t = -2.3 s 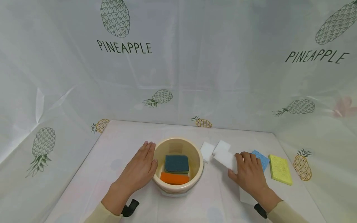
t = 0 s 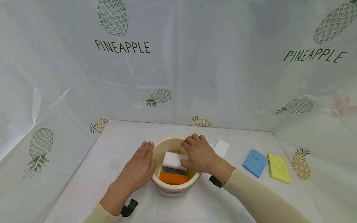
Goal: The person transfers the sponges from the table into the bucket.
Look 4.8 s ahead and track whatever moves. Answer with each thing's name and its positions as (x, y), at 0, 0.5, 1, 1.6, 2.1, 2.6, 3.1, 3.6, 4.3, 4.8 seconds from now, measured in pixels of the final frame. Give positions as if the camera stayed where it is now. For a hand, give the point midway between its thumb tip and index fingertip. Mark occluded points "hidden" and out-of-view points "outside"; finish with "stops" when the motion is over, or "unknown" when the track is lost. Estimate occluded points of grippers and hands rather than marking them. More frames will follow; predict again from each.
white sponge: (246, 187) (246, 187) (246, 187) (246, 187) (247, 188) (237, 181) (233, 167) (227, 156) (216, 143) (191, 137)
right hand: (183, 154) (193, 149) (208, 151) (239, 179) (252, 199) (244, 188) (243, 173) (238, 160) (227, 146) (200, 140)

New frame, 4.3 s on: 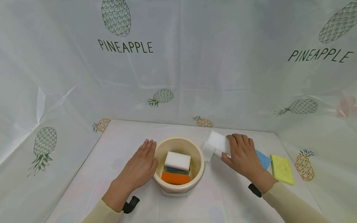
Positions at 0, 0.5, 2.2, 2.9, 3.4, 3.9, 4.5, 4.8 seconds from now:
white sponge: (219, 143) (194, 137) (178, 158) stops
white sponge: (219, 153) (219, 153) (219, 153) (219, 153) (219, 153) (219, 153) (224, 151) (227, 149)
right hand: (229, 147) (203, 140) (194, 145) (230, 137) (230, 142) (228, 145) (229, 145) (233, 143)

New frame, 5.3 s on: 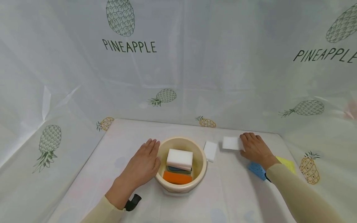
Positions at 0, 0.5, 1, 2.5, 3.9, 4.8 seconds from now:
white sponge: (233, 144) (229, 139) (222, 137) (185, 144) (183, 154) (182, 154)
right hand: (244, 146) (240, 143) (233, 141) (195, 146) (192, 149) (198, 141)

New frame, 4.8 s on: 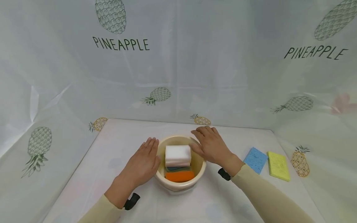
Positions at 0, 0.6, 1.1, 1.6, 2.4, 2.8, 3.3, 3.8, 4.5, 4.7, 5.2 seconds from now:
white sponge: (206, 148) (206, 148) (206, 148) (206, 148) (215, 141) (218, 137) (219, 135) (219, 133) (204, 128) (195, 135) (181, 162)
right hand: (193, 139) (218, 136) (209, 142) (206, 145) (223, 143) (227, 141) (229, 139) (228, 135) (212, 130) (203, 137) (187, 163)

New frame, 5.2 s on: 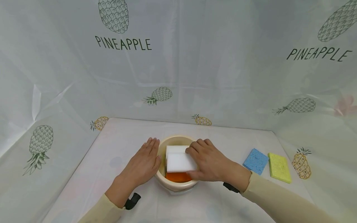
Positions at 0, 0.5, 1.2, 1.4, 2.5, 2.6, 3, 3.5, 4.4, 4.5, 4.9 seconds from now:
white sponge: (181, 162) (180, 172) stops
yellow sponge: (279, 168) (279, 168) (279, 168) (279, 168) (279, 168) (279, 168) (280, 166) (280, 166) (282, 161) (282, 160) (277, 154)
right hand: (187, 164) (187, 167) (222, 145) (238, 144) (283, 176) (283, 177) (285, 178) (287, 178) (292, 176) (291, 175) (287, 168)

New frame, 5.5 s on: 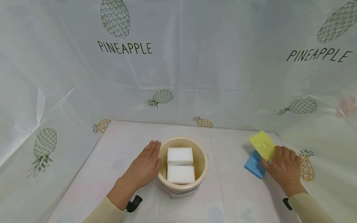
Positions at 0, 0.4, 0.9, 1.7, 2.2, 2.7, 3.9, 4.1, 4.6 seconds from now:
yellow sponge: (264, 146) (251, 140) (236, 135) (202, 138) (183, 155) (181, 166) stops
right hand: (275, 158) (263, 150) (248, 145) (215, 144) (195, 158) (192, 167) (222, 144) (235, 144) (249, 153)

